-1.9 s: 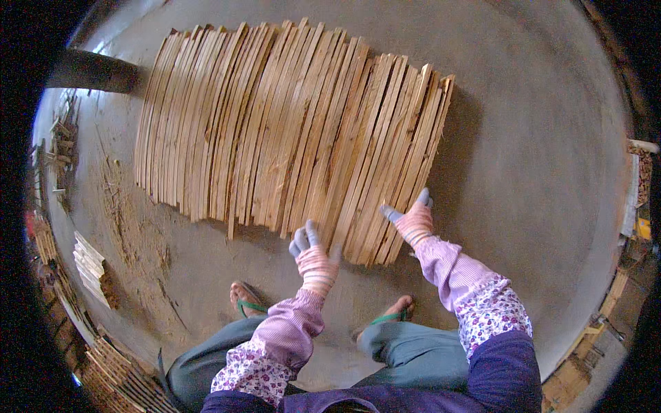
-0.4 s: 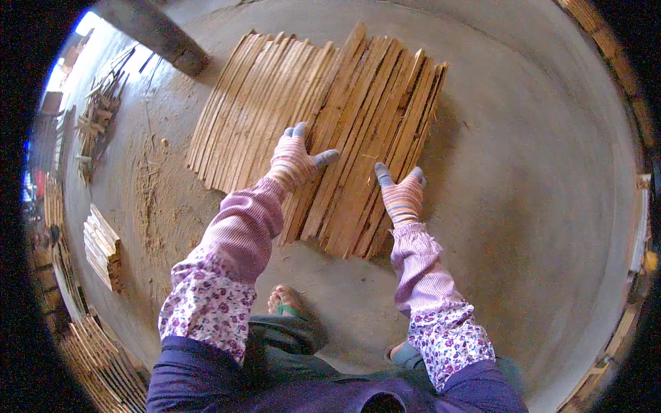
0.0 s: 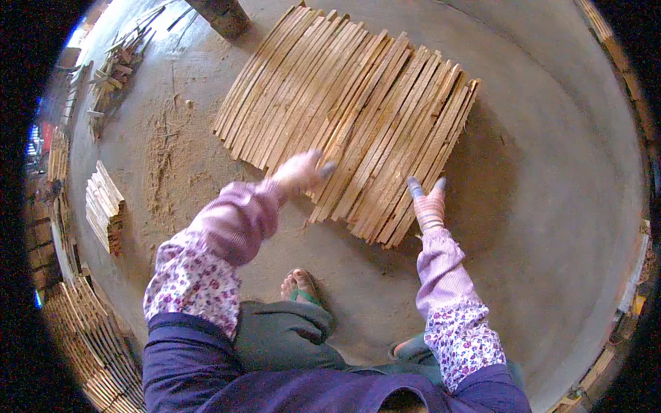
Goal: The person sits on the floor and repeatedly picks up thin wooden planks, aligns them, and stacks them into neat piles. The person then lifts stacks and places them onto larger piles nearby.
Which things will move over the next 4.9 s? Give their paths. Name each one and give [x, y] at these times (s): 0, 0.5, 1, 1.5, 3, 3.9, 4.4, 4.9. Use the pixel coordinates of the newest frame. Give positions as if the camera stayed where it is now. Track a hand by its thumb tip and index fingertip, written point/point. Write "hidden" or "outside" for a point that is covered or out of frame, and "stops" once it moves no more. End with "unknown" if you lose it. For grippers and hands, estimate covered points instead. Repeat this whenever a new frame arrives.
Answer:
wide bundle of wooden planks: [398, 145] [394, 137] [409, 140] [409, 148] [459, 134] [489, 113] [595, 123] hidden
left hand: [336, 167]/[319, 155] [337, 193]/[306, 187] [375, 153]/[345, 140] [380, 156]/[347, 154] [402, 178]/[384, 123] [410, 161]/[406, 117] [512, 158]/[506, 63] unknown
right hand: [409, 177]/[444, 178] [401, 188]/[425, 192] [435, 171]/[455, 178] [438, 176]/[438, 170] [475, 210]/[485, 178] [464, 205]/[476, 180] [528, 203]/[531, 182] unknown

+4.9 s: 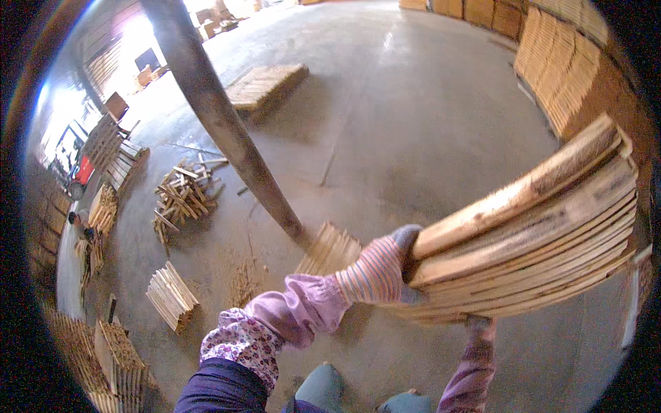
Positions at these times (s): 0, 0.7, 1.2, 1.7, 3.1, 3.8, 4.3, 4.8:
wide bundle of wooden planks: [516, 243] [517, 6] outside outside [286, 29] [282, 62] [284, 68] [283, 70]
left hand: [424, 297]/[424, 229] outside outside outside [284, 27]/[278, 35] [284, 61]/[279, 70] [284, 69]/[282, 78] [284, 71]/[282, 76]
right hand: [484, 312]/[479, 303] [539, 114]/[534, 111] [459, 31]/[458, 34] [395, 9]/[395, 11] [299, 28]/[300, 31] [291, 57]/[292, 61] [290, 63]/[291, 67] [292, 67]/[293, 69]

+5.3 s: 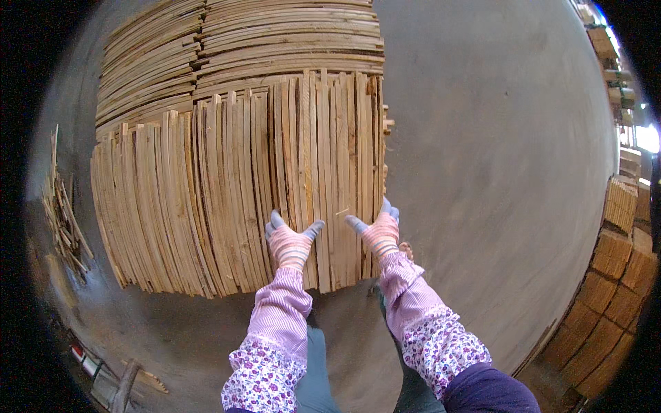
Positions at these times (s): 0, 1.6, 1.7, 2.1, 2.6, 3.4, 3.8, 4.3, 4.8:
wide bundle of wooden planks: [328, 176] [328, 36] [325, 38] [319, 31] [318, 37] [314, 44] stops
wooden plank with bark edge: hidden hidden hidden hidden [252, 54] [242, 62] [387, 54] [367, 59] [347, 54]
left hand: [322, 226]/[271, 213] [313, 37]/[261, 32] [312, 36]/[260, 33] [307, 32]/[259, 34] [272, 45]/[261, 44] [257, 33]/[252, 39] [380, 48]/[355, 29] [371, 67]/[356, 42] [374, 78]/[366, 55]
right hand: [349, 221]/[384, 198] [352, 32]/[386, 32] [352, 31]/[385, 31] [359, 41]/[375, 36] [368, 44]/[373, 31] [349, 46]/[351, 37] [392, 39]/[394, 33] [387, 46]/[389, 38] [367, 39]/[367, 42]

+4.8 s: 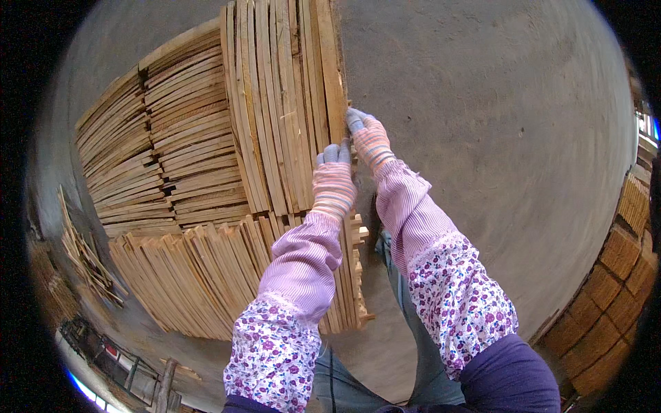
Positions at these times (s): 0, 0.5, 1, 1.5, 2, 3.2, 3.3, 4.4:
wooden plank with bark edge: [337, 88] [329, 113] stops
left hand: [351, 176]/[342, 144] [313, 323]/[308, 315] [279, 364]/[275, 356] [301, 362]/[297, 354] [337, 347]/[332, 341] [304, 324]/[288, 325] [305, 324]/[287, 326] [298, 340]/[286, 329]
right hand: [343, 117]/[346, 110] [356, 146]/[376, 124] [347, 280]/[360, 265] [349, 281]/[361, 260] [361, 276]/[365, 254] [357, 279]/[369, 270] [357, 279]/[369, 271] [369, 285]/[387, 270]

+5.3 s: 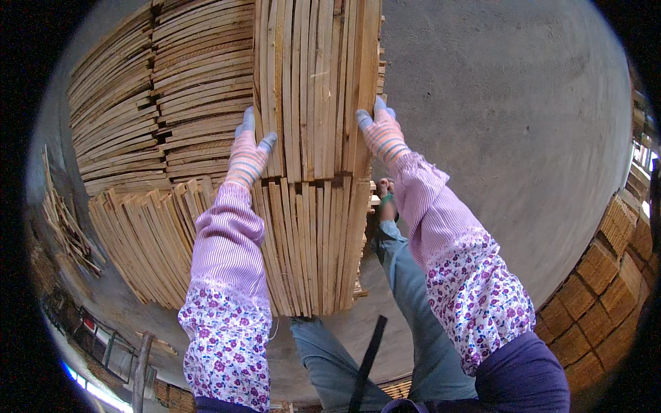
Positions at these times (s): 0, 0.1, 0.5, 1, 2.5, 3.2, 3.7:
wide bundle of wooden planks: [315, 77] [315, 80] [315, 75] [301, 76] stops
thin wooden plank: hidden hidden [261, 75] [244, 74] hidden hidden hidden
left hand: [274, 133]/[249, 107] [273, 137]/[248, 110] [264, 133]/[249, 117] [243, 130]/[236, 118] [271, 373]/[264, 366] [305, 404]/[299, 397] outside
right hand: [361, 113]/[372, 94] [360, 117]/[373, 98] [363, 122]/[386, 104] [406, 176]/[409, 158] [338, 346]/[339, 336] [416, 374]/[421, 366] [404, 386]/[407, 381]

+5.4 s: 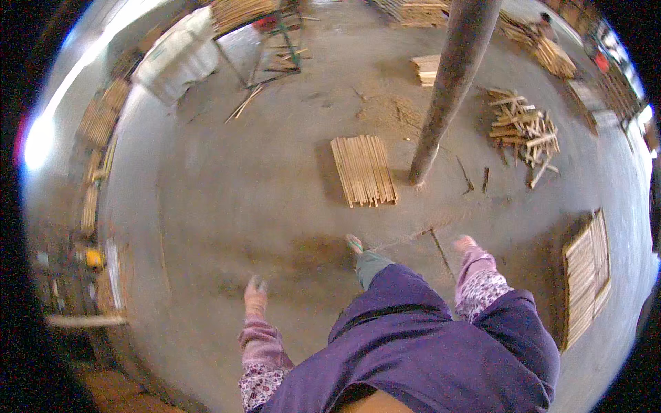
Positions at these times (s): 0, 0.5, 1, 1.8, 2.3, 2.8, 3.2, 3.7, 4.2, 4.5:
narrow bundle of wooden planks: [364, 170] [364, 170] [364, 170] [364, 170] [350, 170] [342, 181] [373, 167] [366, 161] [358, 179] [349, 152]
left hand: [263, 290]/[257, 284] [216, 234]/[217, 233] [224, 77]/[226, 75] [340, 118]/[344, 121] [343, 138]/[352, 136] [344, 164]/[359, 164] [377, 155]/[391, 156] [371, 153]/[377, 158] [361, 150]/[364, 156] [354, 143]/[358, 148]
right hand: [451, 247]/[451, 245] [359, 136]/[361, 138] [314, 193]/[316, 199] [322, 158]/[320, 161] [340, 160]/[333, 170] [340, 165]/[332, 179] [367, 150]/[359, 165] [363, 149]/[360, 152] [335, 159]/[339, 163] [323, 168]/[327, 170]

